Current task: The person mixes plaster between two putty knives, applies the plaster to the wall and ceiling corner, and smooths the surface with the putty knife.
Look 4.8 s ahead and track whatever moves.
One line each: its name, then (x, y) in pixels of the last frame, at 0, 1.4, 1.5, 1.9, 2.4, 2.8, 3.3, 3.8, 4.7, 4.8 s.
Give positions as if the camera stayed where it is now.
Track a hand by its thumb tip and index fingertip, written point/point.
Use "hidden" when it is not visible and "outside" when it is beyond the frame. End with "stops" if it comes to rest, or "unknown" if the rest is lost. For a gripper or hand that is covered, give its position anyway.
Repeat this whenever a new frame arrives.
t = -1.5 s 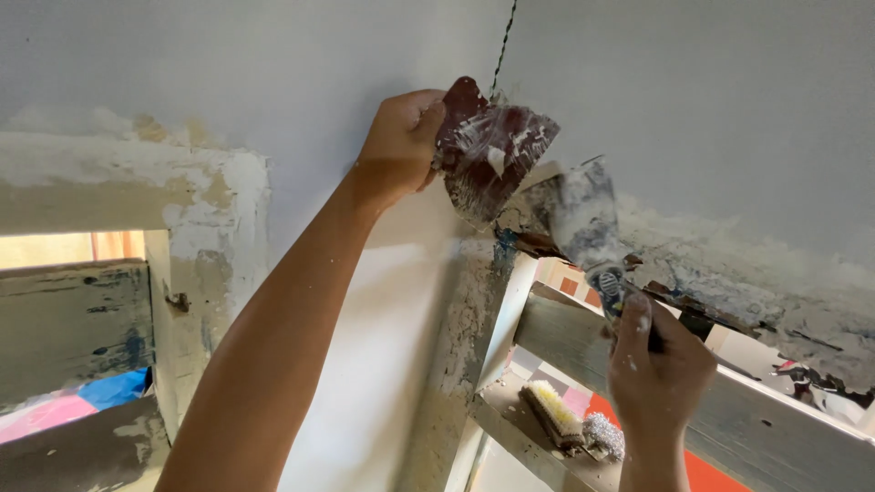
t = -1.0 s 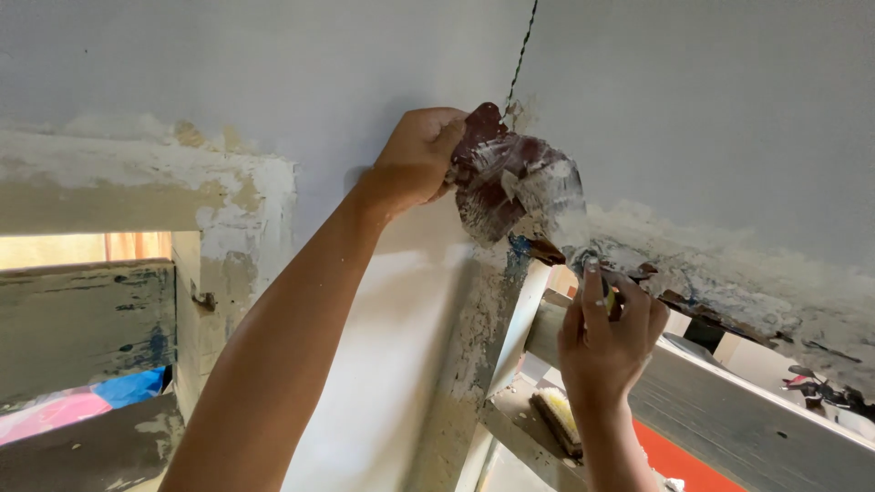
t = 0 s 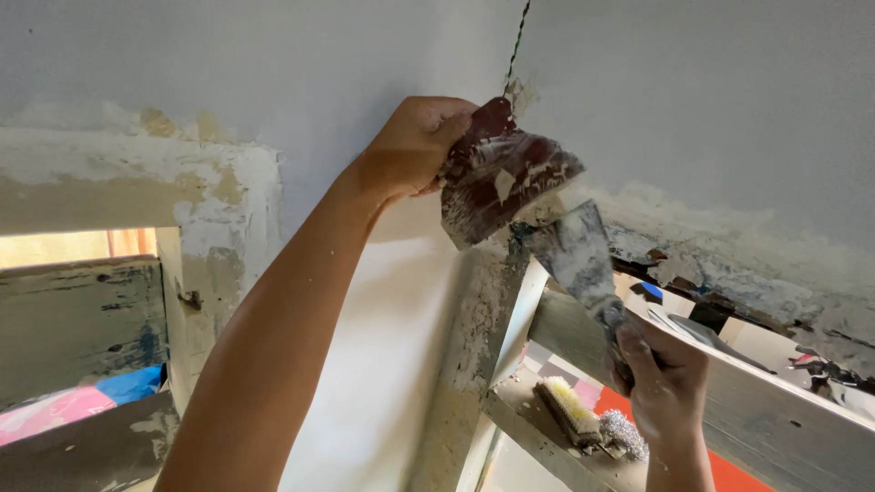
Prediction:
maroon plastic scraper: (503, 171) (504, 157) (503, 152) (502, 147) (500, 168) (507, 167) (466, 114) (449, 104) (447, 110) (443, 111)
metal putty knife with black and yellow handle: (599, 298) (613, 290) (583, 313) (522, 291) (531, 235) (585, 211) (582, 185) (554, 154) (551, 143) (541, 139)
left hand: (474, 114)/(494, 123) (467, 113)/(469, 117) (460, 121)/(461, 120) (460, 129)/(463, 123) (469, 143)/(478, 131) (461, 132)/(467, 133) (436, 121)/(425, 102) (431, 132)/(404, 103) (431, 137)/(412, 110) (428, 136)/(408, 109)
right hand: (625, 330)/(610, 328) (644, 344)/(618, 339) (603, 357)/(575, 355) (537, 324)/(511, 324) (539, 274)/(512, 288) (544, 251)/(562, 249) (578, 220)/(578, 222) (568, 172)/(555, 193) (569, 154)/(560, 170) (559, 151)/(556, 173)

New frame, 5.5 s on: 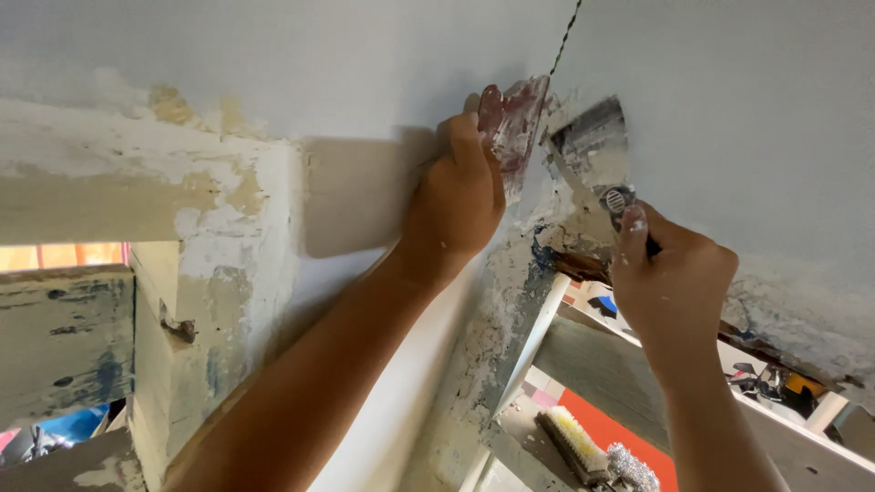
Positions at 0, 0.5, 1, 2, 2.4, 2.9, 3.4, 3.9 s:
maroon plastic scraper: (513, 128) (506, 131) (512, 133) (514, 130) (513, 129) (508, 128) (532, 151) (533, 192)
metal putty knife with black and yellow handle: (612, 193) (603, 171) (596, 172) (615, 181) (614, 176) (601, 171) (650, 199) (593, 280)
left hand: (486, 147)/(469, 116) (477, 154)/(458, 113) (481, 158)/(463, 114) (482, 146)/(466, 123) (483, 150)/(463, 121) (473, 153)/(453, 123) (484, 126)/(485, 123) (504, 127)/(526, 149)
right hand: (634, 211)/(622, 230) (630, 190)/(619, 212) (624, 186)/(613, 212) (636, 196)/(625, 207) (641, 190)/(629, 220) (626, 190)/(616, 213) (682, 234)/(642, 234) (633, 298)/(610, 333)

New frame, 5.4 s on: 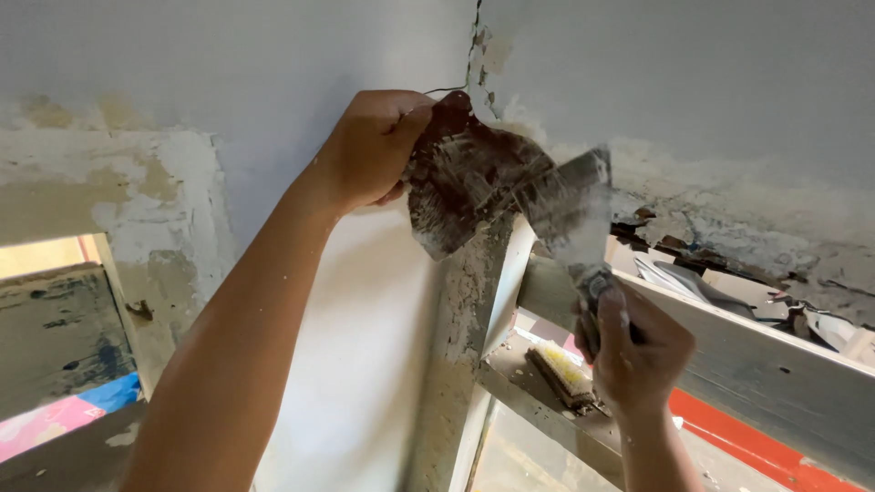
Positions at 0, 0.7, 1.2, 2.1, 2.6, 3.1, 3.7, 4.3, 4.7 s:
maroon plastic scraper: (465, 167) (463, 158) (440, 204) (405, 297) (403, 319) (399, 324) (401, 315) (411, 279) (413, 254)
metal putty knife with black and yellow handle: (585, 267) (570, 333) (505, 338) (482, 322) (482, 333) (476, 336) (473, 318) (485, 289) (493, 273)
left hand: (424, 110)/(448, 133) (408, 102)/(424, 129) (382, 207)/(390, 200) (423, 306)/(429, 314) (442, 322)/(448, 327) (441, 325)/(445, 335) (447, 307)/(448, 318) (460, 274)/(464, 278) (465, 252)/(470, 256)
right hand: (606, 296)/(585, 293) (596, 364)/(581, 343) (525, 370)/(515, 350) (512, 351)/(501, 342) (532, 360)/(517, 335) (512, 379)/(511, 358) (496, 369)/(505, 343) (539, 265)/(535, 247) (519, 232)/(511, 198)

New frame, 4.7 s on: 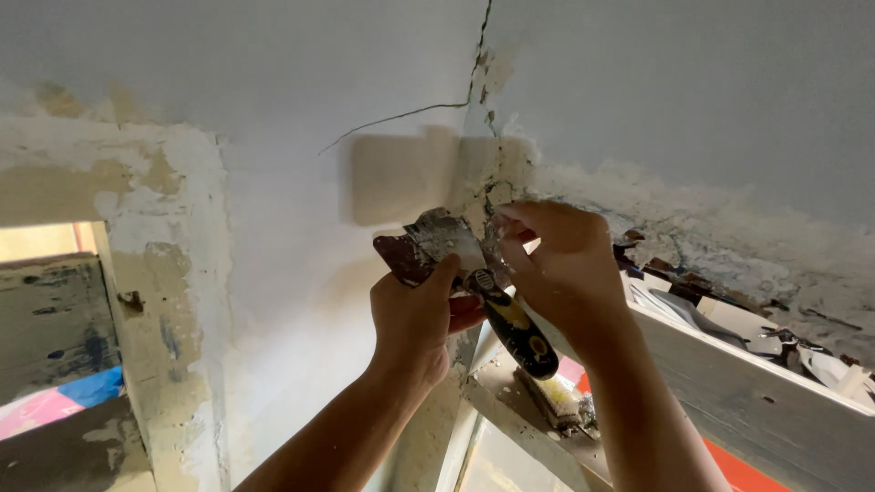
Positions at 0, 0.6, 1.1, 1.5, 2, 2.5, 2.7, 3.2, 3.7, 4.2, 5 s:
maroon plastic scraper: (405, 257) (404, 218) (408, 197) (408, 197) (397, 196) (391, 196) (389, 198) (388, 220) (391, 275) (385, 297) (412, 287)
metal putty knife with black and yellow handle: (481, 279) (479, 245) (479, 227) (477, 227) (467, 227) (461, 229) (459, 231) (461, 251) (461, 306) (459, 320) (528, 375)
left hand: (455, 258)/(460, 262) (456, 224)/(459, 226) (460, 203)/(459, 213) (457, 203)/(455, 211) (447, 204)/(446, 214) (443, 204)/(445, 207) (441, 204)/(442, 211) (437, 225)/(441, 232) (440, 282)/(441, 290) (433, 300)/(435, 308) (400, 301)/(432, 312)
right hand: (508, 240)/(501, 207) (492, 201)/(494, 190) (493, 148)/(494, 142) (486, 95)/(485, 69) (480, 82)/(479, 77) (464, 66)/(471, 68) (459, 69)/(461, 66) (462, 172)/(467, 169) (493, 279)/(494, 275) (473, 375)/(481, 352) (559, 433)/(567, 372)

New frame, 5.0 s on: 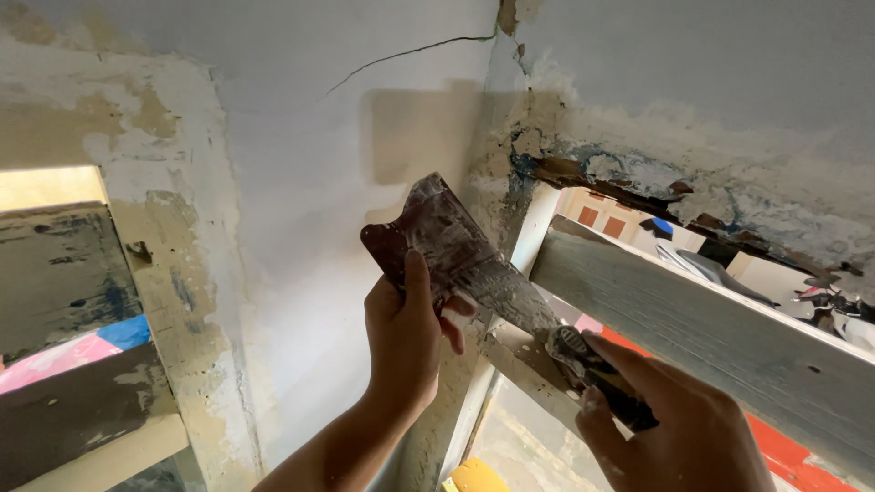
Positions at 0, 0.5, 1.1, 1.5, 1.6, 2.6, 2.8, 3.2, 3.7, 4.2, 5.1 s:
maroon plastic scraper: (431, 239) (423, 245) (461, 293) (464, 214) (474, 194) (453, 161) (449, 162) (456, 166) (451, 160) (442, 167) (450, 167)
metal putty knife with black and yellow handle: (554, 335) (546, 330) (538, 306) (541, 207) (541, 148) (549, 56) (564, 54) (568, 61) (552, 55) (560, 51) (608, 157)
left hand: (417, 255)/(452, 267) (407, 259)/(438, 281) (443, 282)/(453, 322) (440, 218)/(447, 253) (455, 194)/(454, 232) (432, 168)/(429, 201) (429, 167)/(429, 193) (440, 166)/(439, 193) (433, 168)/(428, 207) (424, 167)/(423, 198) (427, 174)/(447, 154)
right hand: (586, 395)/(596, 333) (575, 391)/(584, 335) (556, 367)/(570, 310) (543, 242)/(549, 238) (557, 192)/(552, 206) (573, 76)/(572, 97) (589, 79)/(587, 115) (592, 86)/(594, 114) (573, 74)/(584, 115) (581, 70)/(587, 92) (624, 200)/(623, 181)

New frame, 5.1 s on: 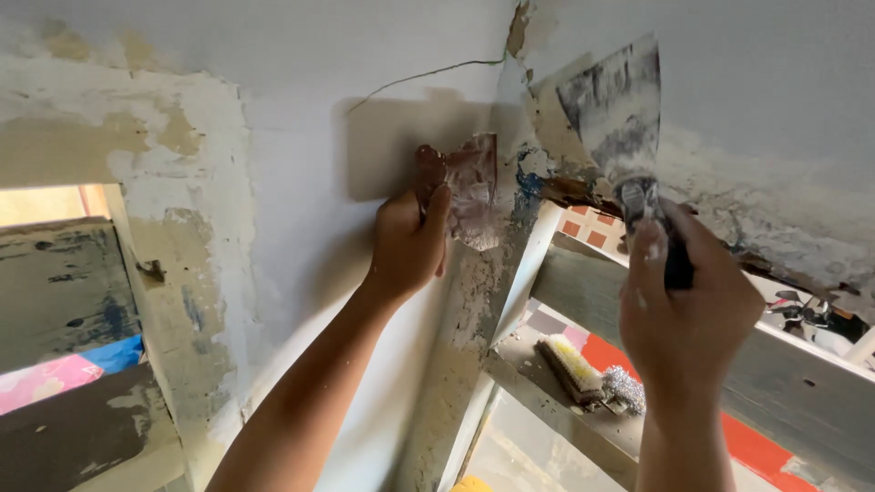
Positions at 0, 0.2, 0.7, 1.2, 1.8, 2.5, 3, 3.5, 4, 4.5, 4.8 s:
maroon plastic scraper: (466, 187) (462, 188) (467, 234) (463, 236) (482, 269) (457, 348) (460, 236) (473, 172) (459, 182) (468, 182) (460, 182)
metal putty knife with black and yellow handle: (633, 183) (584, 327) (533, 367) (540, 382) (532, 386) (522, 372) (583, 206) (577, 67) (592, 57) (591, 61) (583, 72)
left hand: (443, 194)/(462, 174) (438, 189)/(447, 216) (427, 239)/(449, 262) (428, 257)/(448, 281) (448, 284)/(452, 320) (439, 344)/(440, 355) (419, 239)/(437, 230) (436, 173)/(450, 173) (418, 174)/(426, 154) (432, 179)/(436, 204) (421, 180)/(426, 149)
right hand: (650, 227)/(647, 207) (590, 366)/(607, 337) (537, 412)/(548, 383) (546, 429)/(556, 398) (536, 430)/(547, 400) (524, 411)/(538, 390) (604, 240)/(609, 218) (605, 83)/(601, 80) (627, 60)/(623, 65) (626, 71)/(623, 75) (622, 83)/(614, 85)

